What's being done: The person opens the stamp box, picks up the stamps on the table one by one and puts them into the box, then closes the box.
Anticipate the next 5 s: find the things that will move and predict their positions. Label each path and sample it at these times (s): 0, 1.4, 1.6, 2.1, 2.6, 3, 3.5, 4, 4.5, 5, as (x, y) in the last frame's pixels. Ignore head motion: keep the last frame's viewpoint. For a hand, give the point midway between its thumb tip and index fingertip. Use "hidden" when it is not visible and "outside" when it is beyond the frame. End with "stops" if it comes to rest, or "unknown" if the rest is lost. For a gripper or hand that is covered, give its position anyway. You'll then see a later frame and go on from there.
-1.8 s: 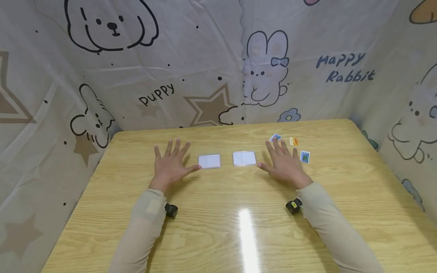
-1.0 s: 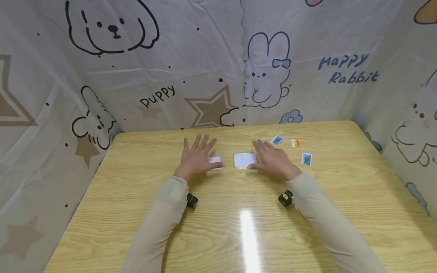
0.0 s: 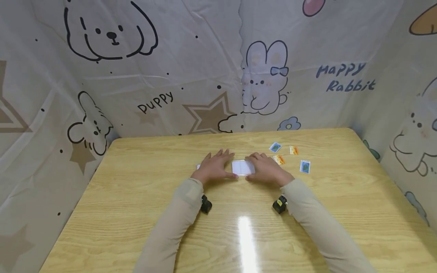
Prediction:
clear plastic box lid: (244, 167) (243, 168) (244, 168) (244, 182) (245, 193) stops
right hand: (245, 166) (246, 166) (248, 168) (248, 180) (249, 190) (248, 192) (248, 188) (241, 175) (225, 171) (212, 167)

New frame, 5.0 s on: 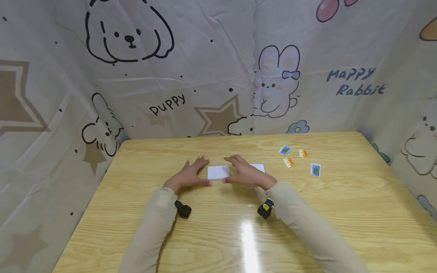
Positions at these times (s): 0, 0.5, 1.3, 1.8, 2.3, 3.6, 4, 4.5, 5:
clear plastic box lid: (218, 172) (219, 172) (219, 172) (219, 172) (219, 178) (218, 203) (218, 203) (223, 201) (223, 201)
left hand: (211, 170) (211, 171) (210, 171) (210, 171) (211, 172) (210, 171) (211, 171) (216, 166) (235, 163)
right hand: (223, 168) (221, 170) (222, 171) (223, 170) (225, 175) (223, 200) (223, 197) (235, 180) (256, 169)

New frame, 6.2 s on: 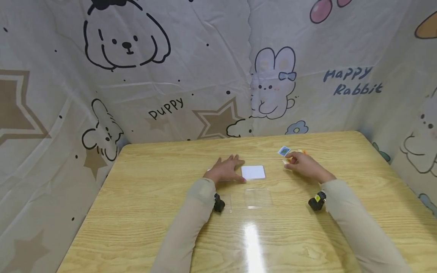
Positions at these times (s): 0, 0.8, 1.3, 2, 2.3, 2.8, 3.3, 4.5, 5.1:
orange and yellow stamp: (287, 163) (288, 162) (286, 162) (281, 166) (273, 166) (263, 168) (260, 169) stops
right hand: (282, 161) (284, 162) (283, 162) (278, 161) (271, 162) (260, 164) (257, 165) (258, 165) (278, 153)

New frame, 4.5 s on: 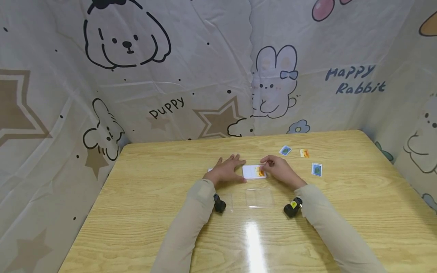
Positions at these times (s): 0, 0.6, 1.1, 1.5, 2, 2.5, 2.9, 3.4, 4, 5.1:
orange and yellow stamp: (305, 153) (305, 153) (305, 153) (303, 153) (304, 152) (304, 153) (304, 154) (303, 155) (303, 157) (279, 156)
right hand: (259, 164) (279, 153) (297, 146) (301, 149) (302, 151) (301, 152) (300, 155) (301, 153) (301, 155) (277, 155)

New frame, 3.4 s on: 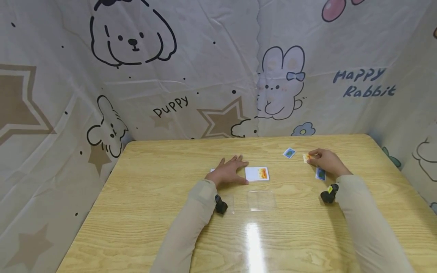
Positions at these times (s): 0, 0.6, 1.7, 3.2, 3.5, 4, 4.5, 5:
orange and yellow stamp: (308, 158) (308, 160) (283, 158) (254, 173) stops
right hand: (305, 156) (305, 158) (281, 158) (252, 172) (251, 172) (259, 166) (277, 162) (295, 161)

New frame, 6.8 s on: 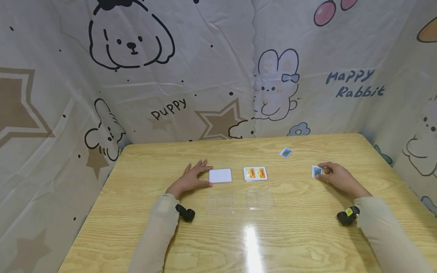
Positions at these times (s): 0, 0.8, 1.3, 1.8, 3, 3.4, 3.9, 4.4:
blue and green stamp: (317, 172) (316, 177) (312, 178) (312, 178) (294, 173) (278, 169) (249, 168) (230, 173)
right hand: (313, 169) (313, 171) (309, 170) (308, 174) (293, 167) (279, 162) (250, 162) (231, 166)

